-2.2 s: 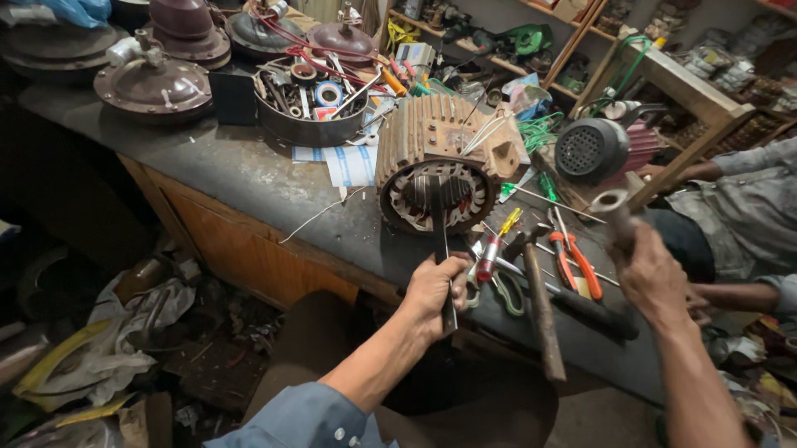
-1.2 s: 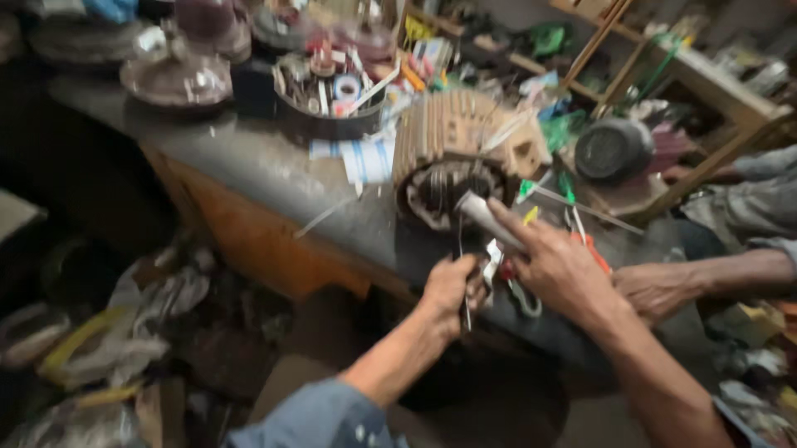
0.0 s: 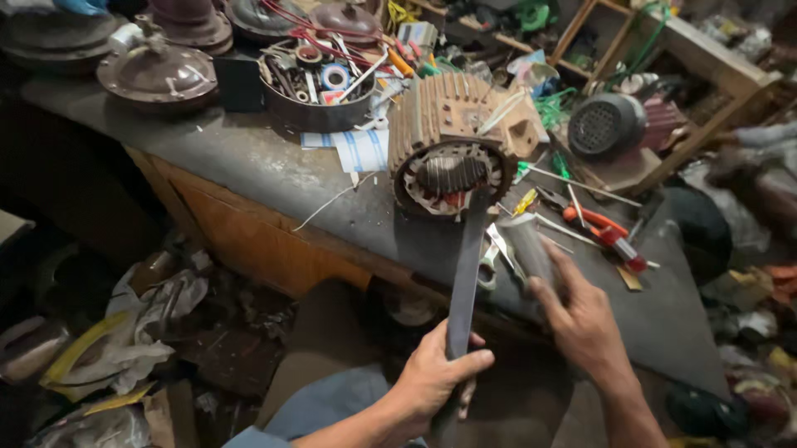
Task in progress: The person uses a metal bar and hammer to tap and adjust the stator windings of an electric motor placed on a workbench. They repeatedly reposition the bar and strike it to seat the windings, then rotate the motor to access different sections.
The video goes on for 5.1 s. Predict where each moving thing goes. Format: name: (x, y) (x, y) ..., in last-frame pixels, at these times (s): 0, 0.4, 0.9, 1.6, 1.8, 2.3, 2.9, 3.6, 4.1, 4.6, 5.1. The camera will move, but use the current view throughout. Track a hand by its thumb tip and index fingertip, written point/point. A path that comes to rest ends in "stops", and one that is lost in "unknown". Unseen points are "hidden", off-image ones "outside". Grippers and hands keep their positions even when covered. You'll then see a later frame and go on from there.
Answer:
flat dark metal bar: (462, 311) (485, 335) (471, 331) (467, 248) (463, 241) (463, 232) (460, 233) (460, 237) (464, 252) (463, 286) (457, 246)
shiny steel cylinder used as hammer: (543, 280) (578, 351) (513, 297) (571, 334) (571, 330) (559, 308) (552, 299) (506, 215) (493, 215) (500, 231) (547, 285)
left hand: (487, 356)/(475, 344) (480, 412)/(473, 394) (487, 411)/(483, 381) (491, 274)/(489, 267) (488, 260)/(486, 256) (488, 247)/(487, 244) (485, 245)/(486, 240) (481, 241)/(484, 242) (482, 264)/(486, 262) (489, 314)/(490, 306) (484, 260)/(481, 259)
right hand: (533, 279)/(543, 236) (561, 328)/(562, 300) (484, 284)/(497, 258) (542, 316)/(556, 310) (544, 312)/(557, 304) (533, 292)/(551, 267) (529, 280)/(549, 247) (500, 228)/(496, 175) (491, 230)/(486, 180) (494, 246)/(494, 196) (537, 288)/(544, 241)

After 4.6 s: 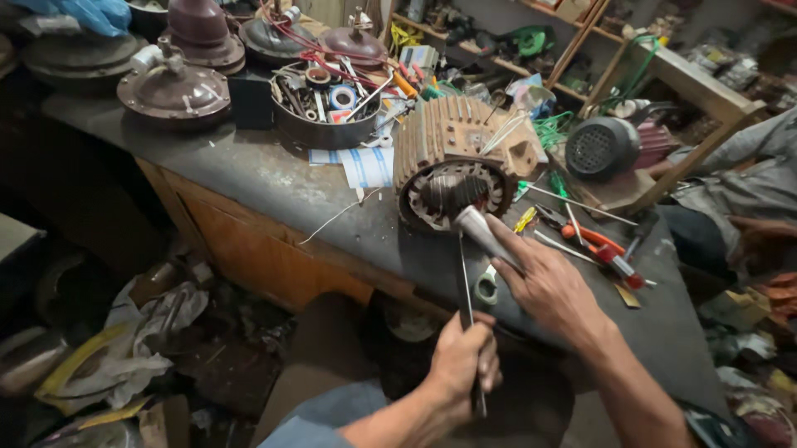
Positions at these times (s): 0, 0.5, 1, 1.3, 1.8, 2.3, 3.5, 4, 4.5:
flat dark metal bar: (464, 305) (458, 266) (454, 251) (457, 250) (451, 266) (456, 283) (452, 260) (454, 291) (449, 275)
shiny steel cylinder used as hammer: (501, 253) (546, 305) (541, 294) (489, 246) (492, 246) (488, 254) (510, 233) (489, 251) (501, 264)
left hand: (490, 334)/(491, 326) (485, 280)/(481, 279) (481, 259)/(476, 260) (479, 261)/(476, 259) (473, 273)/(473, 272) (476, 304)/(476, 296) (475, 274)/(474, 269) (475, 315)/(474, 305) (472, 295)/(471, 286)
right hand: (495, 267)/(494, 218) (537, 308)/(543, 263) (531, 294)/(538, 248) (490, 250)/(494, 203) (484, 251)/(486, 207) (480, 259)/(486, 219) (495, 242)/(501, 194) (482, 252)/(487, 204) (493, 267)/(500, 224)

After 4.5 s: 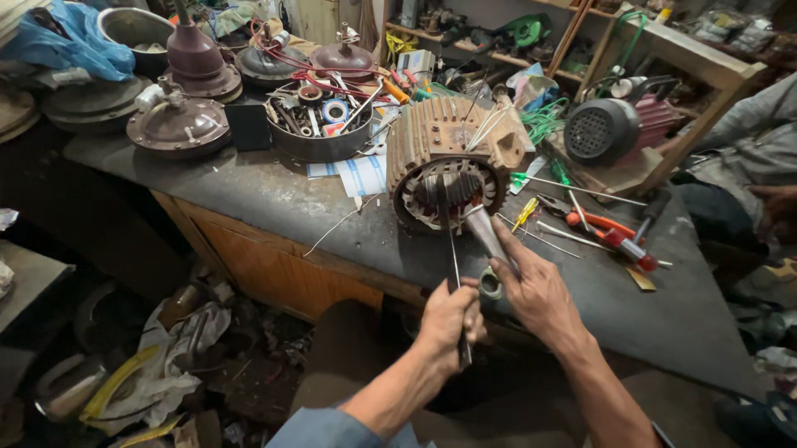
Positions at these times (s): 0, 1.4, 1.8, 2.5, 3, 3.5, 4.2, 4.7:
flat dark metal bar: (452, 274) (460, 280) (452, 303) (456, 259) (459, 286) (449, 255) (445, 249) (451, 256)
shiny steel cylinder used as hammer: (501, 259) (484, 244) (481, 257) (488, 243) (527, 275) (531, 291) (501, 242) (504, 231)
left hand: (477, 292)/(475, 283) (481, 293)/(480, 286) (479, 319)/(478, 311) (477, 264)/(478, 260) (481, 308)/(477, 311) (465, 256)/(469, 265) (466, 254)/(464, 255) (472, 260)/(472, 255)
right hand: (492, 262)/(496, 219) (480, 245)/(479, 198) (476, 259)/(475, 213) (479, 241)/(479, 198) (518, 276)/(525, 232) (520, 288)/(528, 244) (493, 246)/(494, 208) (495, 243)/(499, 202)

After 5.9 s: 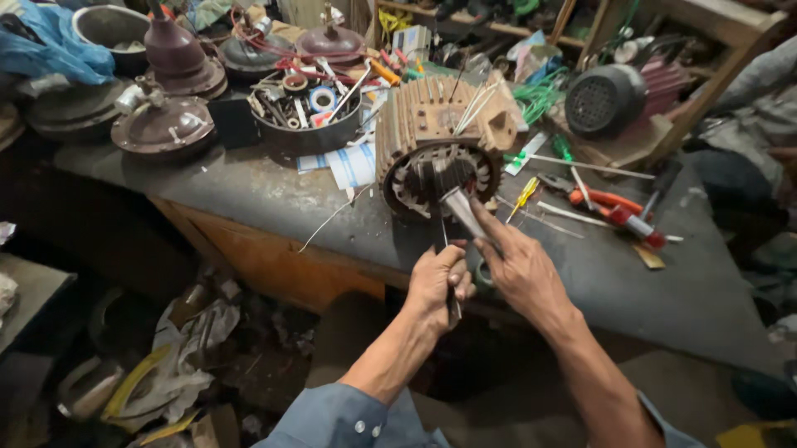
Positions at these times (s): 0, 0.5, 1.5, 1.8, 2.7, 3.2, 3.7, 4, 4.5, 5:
flat dark metal bar: (441, 245) (444, 253) (455, 287) (445, 254) (438, 246) (442, 251) (433, 266) (437, 281) (436, 250) (439, 267)
shiny steel cylinder used as hammer: (481, 236) (474, 226) (504, 262) (527, 293) (485, 239) (480, 244) (483, 229) (476, 245) (483, 248) (469, 248)
left hand: (462, 254)/(464, 251) (462, 256)/(463, 253) (481, 312)/(480, 308) (467, 261)/(468, 264) (458, 245)/(459, 243) (462, 261)/(463, 256) (457, 280)/(458, 274) (460, 295)/(461, 289) (456, 251)/(457, 247) (458, 279)/(458, 273)
right hand: (478, 248)/(475, 205) (472, 234)/(468, 191) (497, 260)/(503, 220) (517, 278)/(527, 238) (482, 233)/(482, 194) (482, 237)/(483, 194) (477, 239)/(481, 195) (476, 252)/(479, 206) (480, 246)/(484, 205) (467, 240)/(467, 200)

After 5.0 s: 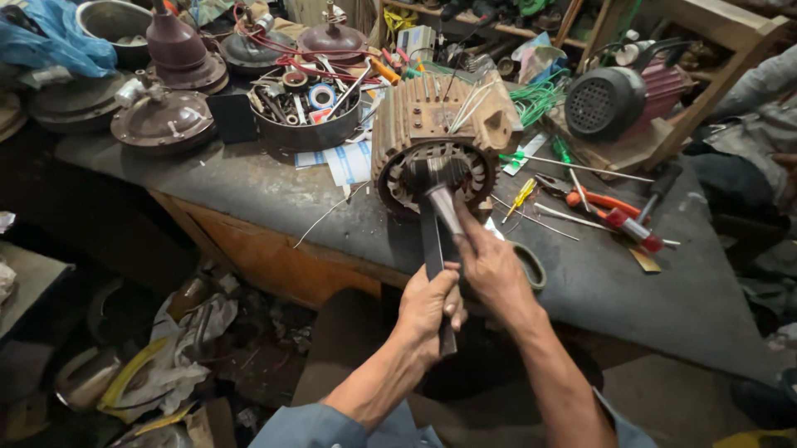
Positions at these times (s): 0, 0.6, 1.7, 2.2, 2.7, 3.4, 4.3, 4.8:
flat dark metal bar: (433, 261) (432, 292) (428, 237) (424, 241) (426, 236) (429, 250) (430, 291) (429, 246)
shiny steel cylinder used as hammer: (463, 243) (466, 255) (488, 263) (473, 261) (477, 259) (480, 231) (485, 276) (487, 271)
left hand: (452, 274)/(453, 268) (457, 314)/(460, 308) (445, 236)/(443, 247) (445, 239)/(444, 247) (446, 235)/(446, 239) (448, 270)/(449, 264) (454, 314)/(453, 306) (451, 255)/(449, 257)
right hand: (461, 234)/(462, 193) (464, 252)/(466, 212) (483, 246)/(501, 206) (472, 249)/(481, 213) (472, 246)/(484, 209) (466, 228)/(472, 190) (476, 261)/(488, 219) (485, 261)/(496, 220)

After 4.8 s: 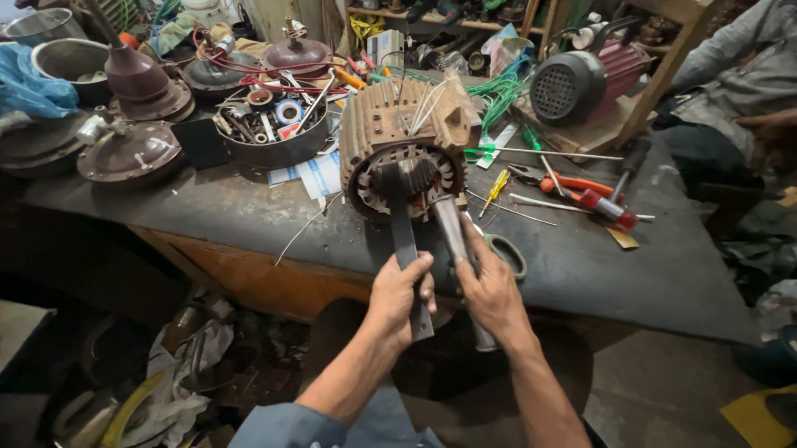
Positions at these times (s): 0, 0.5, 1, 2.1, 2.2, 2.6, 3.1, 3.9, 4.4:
flat dark metal bar: (406, 249) (403, 243) (398, 245) (403, 244) (402, 251) (399, 260) (399, 274) (289, 243) (258, 265)
shiny steel cylinder used as hammer: (464, 268) (450, 256) (444, 252) (457, 242) (454, 236) (442, 254) (434, 254) (488, 133) (421, 78)
ribbed brown motor stator: (407, 148) (407, 148) (407, 148) (407, 148) (407, 148) (407, 148) (407, 148) (408, 148) (375, 143)
left hand: (428, 255)/(427, 257) (421, 241)/(421, 250) (413, 239)/(417, 250) (416, 245)/(420, 251) (416, 246)/(421, 253) (414, 260)/(423, 266) (414, 294)/(423, 298) (314, 298)/(314, 283) (285, 308)/(284, 296)
right hand: (461, 258)/(469, 216) (445, 248)/(452, 209) (441, 248)/(451, 209) (445, 240)/(454, 200) (448, 239)/(461, 198) (435, 244)/(443, 202) (434, 254)/(443, 209) (467, 116)/(474, 102) (375, 105)/(395, 65)

